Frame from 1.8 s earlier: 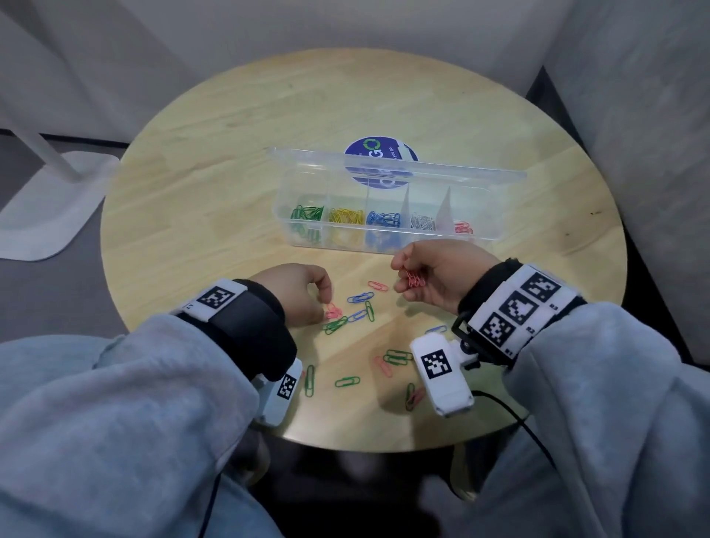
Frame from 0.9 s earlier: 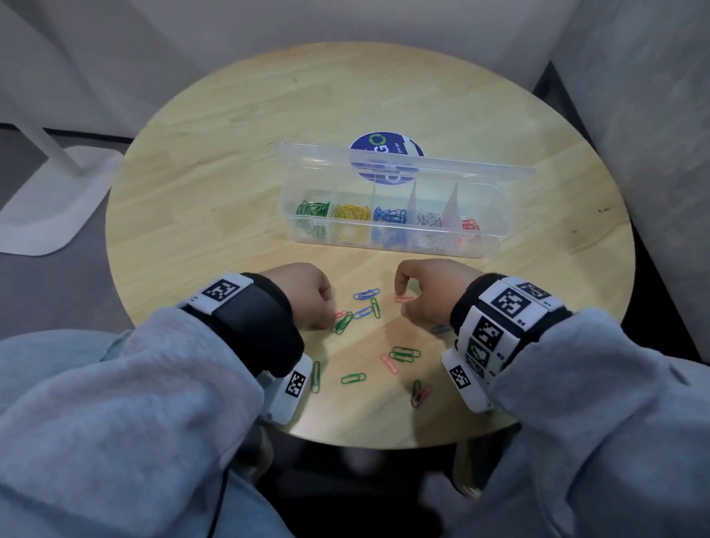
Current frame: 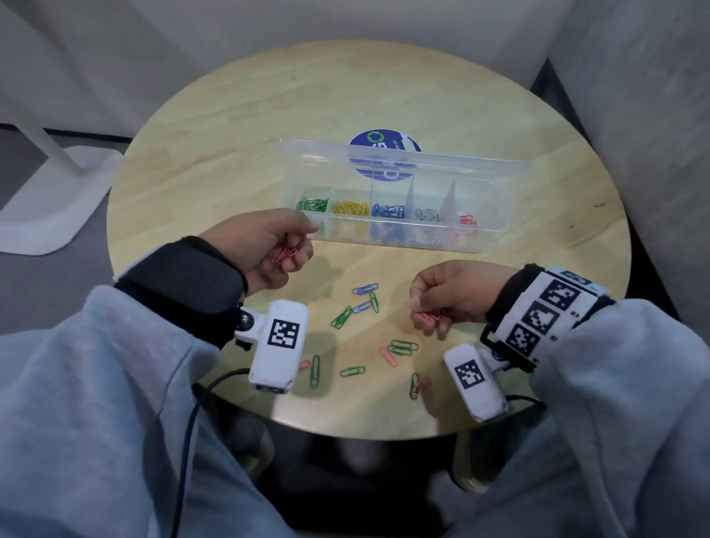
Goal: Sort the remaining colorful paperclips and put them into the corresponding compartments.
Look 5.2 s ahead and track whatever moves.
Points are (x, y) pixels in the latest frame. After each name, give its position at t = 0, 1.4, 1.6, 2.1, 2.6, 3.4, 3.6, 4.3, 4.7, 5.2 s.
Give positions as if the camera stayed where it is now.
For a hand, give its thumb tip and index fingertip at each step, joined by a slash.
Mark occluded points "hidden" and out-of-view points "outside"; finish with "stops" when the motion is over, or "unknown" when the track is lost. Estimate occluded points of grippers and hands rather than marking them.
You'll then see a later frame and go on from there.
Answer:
bunch of pink-red paperclips: (430, 319) hidden hidden (452, 339) (463, 309) (481, 258) (485, 244) (470, 222) stops
bunch of pink-red paperclips: (286, 255) hidden hidden hidden (298, 267) (321, 253) (344, 246) (460, 196) (472, 217) (472, 217)
pink paperclip: (387, 356) (384, 347) (391, 327) hidden hidden hidden hidden hidden hidden hidden
pink paperclip: (422, 386) (422, 386) (422, 386) (422, 386) (424, 385) (443, 265) hidden hidden hidden hidden
pink paperclip: (304, 365) hidden (315, 351) hidden hidden hidden hidden hidden hidden hidden
left hand: (315, 229)/(289, 235) (301, 365)/(287, 354) (308, 354)/(294, 347) (322, 306)/(316, 302) (315, 265)/(305, 257) (314, 255)/(351, 237) (339, 244)/(376, 230) (468, 189)/(488, 175) (461, 197)/(481, 180) (342, 283)/(344, 275)
right hand: (414, 310)/(420, 309) (388, 339)/(388, 337) (398, 347)/(400, 350) (443, 328)/(437, 347) (424, 390)/(426, 371) (448, 277)/(463, 270) (479, 236)/(475, 224) (514, 204)/(501, 207) (508, 220)/(512, 219) (454, 308)/(445, 306)

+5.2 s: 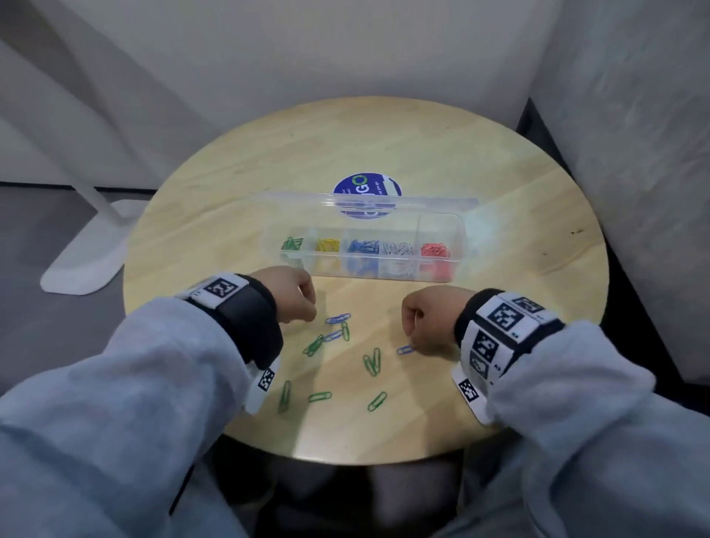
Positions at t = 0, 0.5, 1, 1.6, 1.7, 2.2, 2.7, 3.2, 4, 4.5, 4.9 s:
blue paperclip: (337, 318) (346, 322) (350, 308) (355, 290) (359, 291) hidden hidden hidden hidden hidden hidden
blue paperclip: (332, 336) (339, 333) (345, 331) (355, 290) (359, 291) hidden hidden hidden hidden hidden hidden
blue paperclip: (406, 349) (404, 346) (402, 326) (373, 319) (369, 318) hidden hidden hidden hidden hidden hidden
green paperclip: (285, 396) (285, 396) (285, 396) (285, 396) (285, 396) (285, 396) (286, 394) (309, 355) hidden hidden hidden
green paperclip: (369, 365) (369, 365) (369, 365) (369, 365) (369, 365) (369, 365) (369, 365) (369, 365) (371, 346) stops
green paperclip: (316, 344) (316, 344) (316, 344) (316, 344) (316, 344) (316, 344) (316, 344) (316, 344) (334, 323) (328, 323) (328, 317)
left hand: (312, 313)/(314, 305) (334, 324)/(339, 321) (342, 335)/(331, 329) (350, 297)/(347, 289) (362, 299)/(356, 288) (297, 315)/(296, 299) (284, 386)/(261, 378) (313, 343)/(295, 346) (325, 341)/(326, 323) (326, 333)/(338, 323) (334, 332)/(336, 303)
right hand: (416, 335)/(407, 333) (414, 343)/(415, 346) (418, 328)/(415, 325) (381, 313)/(374, 314) (373, 320)/(358, 312) (388, 257)/(366, 237) (375, 243)/(356, 232) (378, 357)/(396, 352) (378, 340)/(379, 335) (379, 346)/(381, 343) (384, 346)/(380, 341)

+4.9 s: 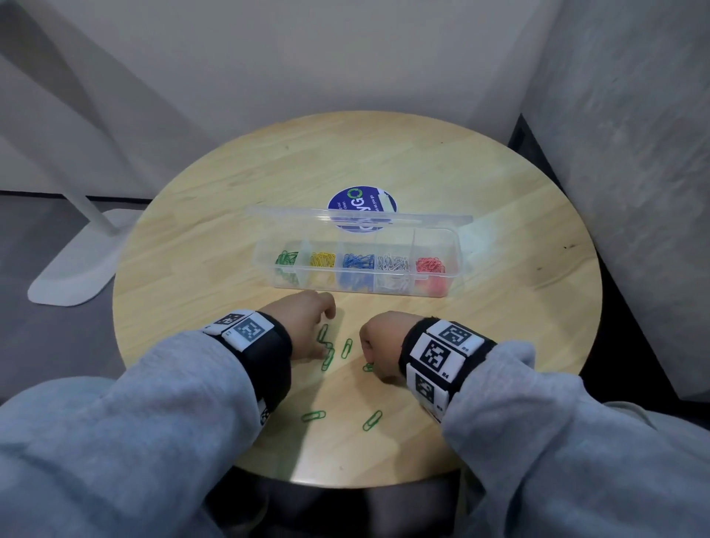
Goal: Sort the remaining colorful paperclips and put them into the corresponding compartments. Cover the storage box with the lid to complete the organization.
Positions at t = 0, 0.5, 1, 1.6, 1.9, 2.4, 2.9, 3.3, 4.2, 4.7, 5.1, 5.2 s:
clear plastic compartment box with hinged lid: (359, 256) (359, 256) (359, 256) (359, 256) (359, 256) (359, 256) (359, 256) (359, 256) (359, 256) (359, 256) (340, 264) (335, 270)
green paperclip: (314, 416) (314, 416) (314, 416) (314, 416) (319, 416) (323, 402) hidden hidden hidden hidden hidden hidden
green paperclip: (373, 420) (373, 420) (373, 420) (373, 420) (370, 424) (371, 368) hidden hidden hidden hidden hidden hidden
green paperclip: (327, 359) (327, 359) (327, 359) (327, 359) (327, 359) (327, 359) (327, 359) (326, 365) (277, 238) hidden hidden hidden
left hand: (328, 348)/(330, 318) (326, 342)/(323, 342) (316, 332)/(319, 324) (320, 349)/(314, 346) (321, 415)/(316, 398) (318, 409)/(317, 400) (302, 300)/(290, 291) (335, 353)/(323, 343) (284, 251)/(268, 257) (265, 247)/(250, 235) (240, 278)/(244, 253) (235, 284)/(239, 258)
right hand: (379, 363)/(375, 357) (379, 365)/(372, 363) (373, 343)/(366, 341) (357, 408)/(371, 383) (367, 423)/(363, 401) (376, 370)/(377, 370) (376, 320)/(361, 324) (358, 354)/(346, 350) (381, 325)/(388, 322) (343, 278)/(349, 272) (262, 267)/(252, 258) (255, 268)/(250, 260)

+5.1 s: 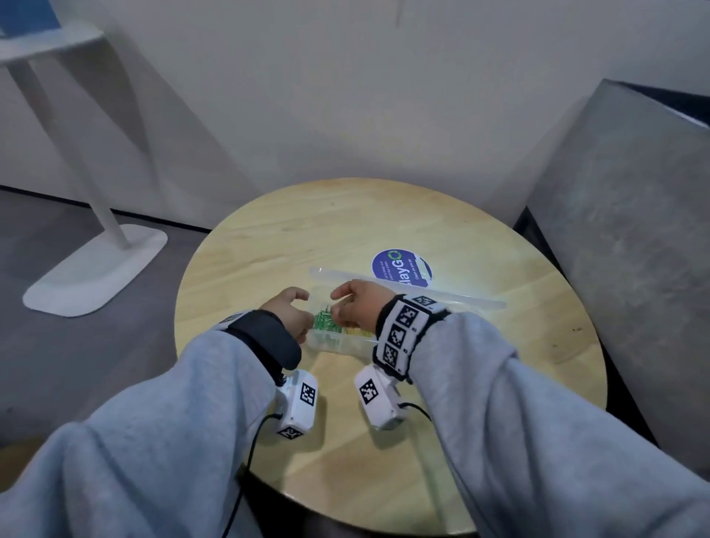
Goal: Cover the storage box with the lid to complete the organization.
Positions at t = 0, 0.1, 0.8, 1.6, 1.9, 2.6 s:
clear plastic compartment box with hinged lid: (394, 321) (390, 325) (384, 333) stops
left hand: (308, 323)/(310, 299) (303, 327)/(306, 303) (299, 339)/(302, 308) (321, 324)/(321, 280) (341, 341)/(346, 305) (321, 344)/(342, 317)
right hand: (338, 317)/(332, 308) (331, 317)/(320, 307) (466, 337)/(442, 303) (434, 358)/(424, 322) stops

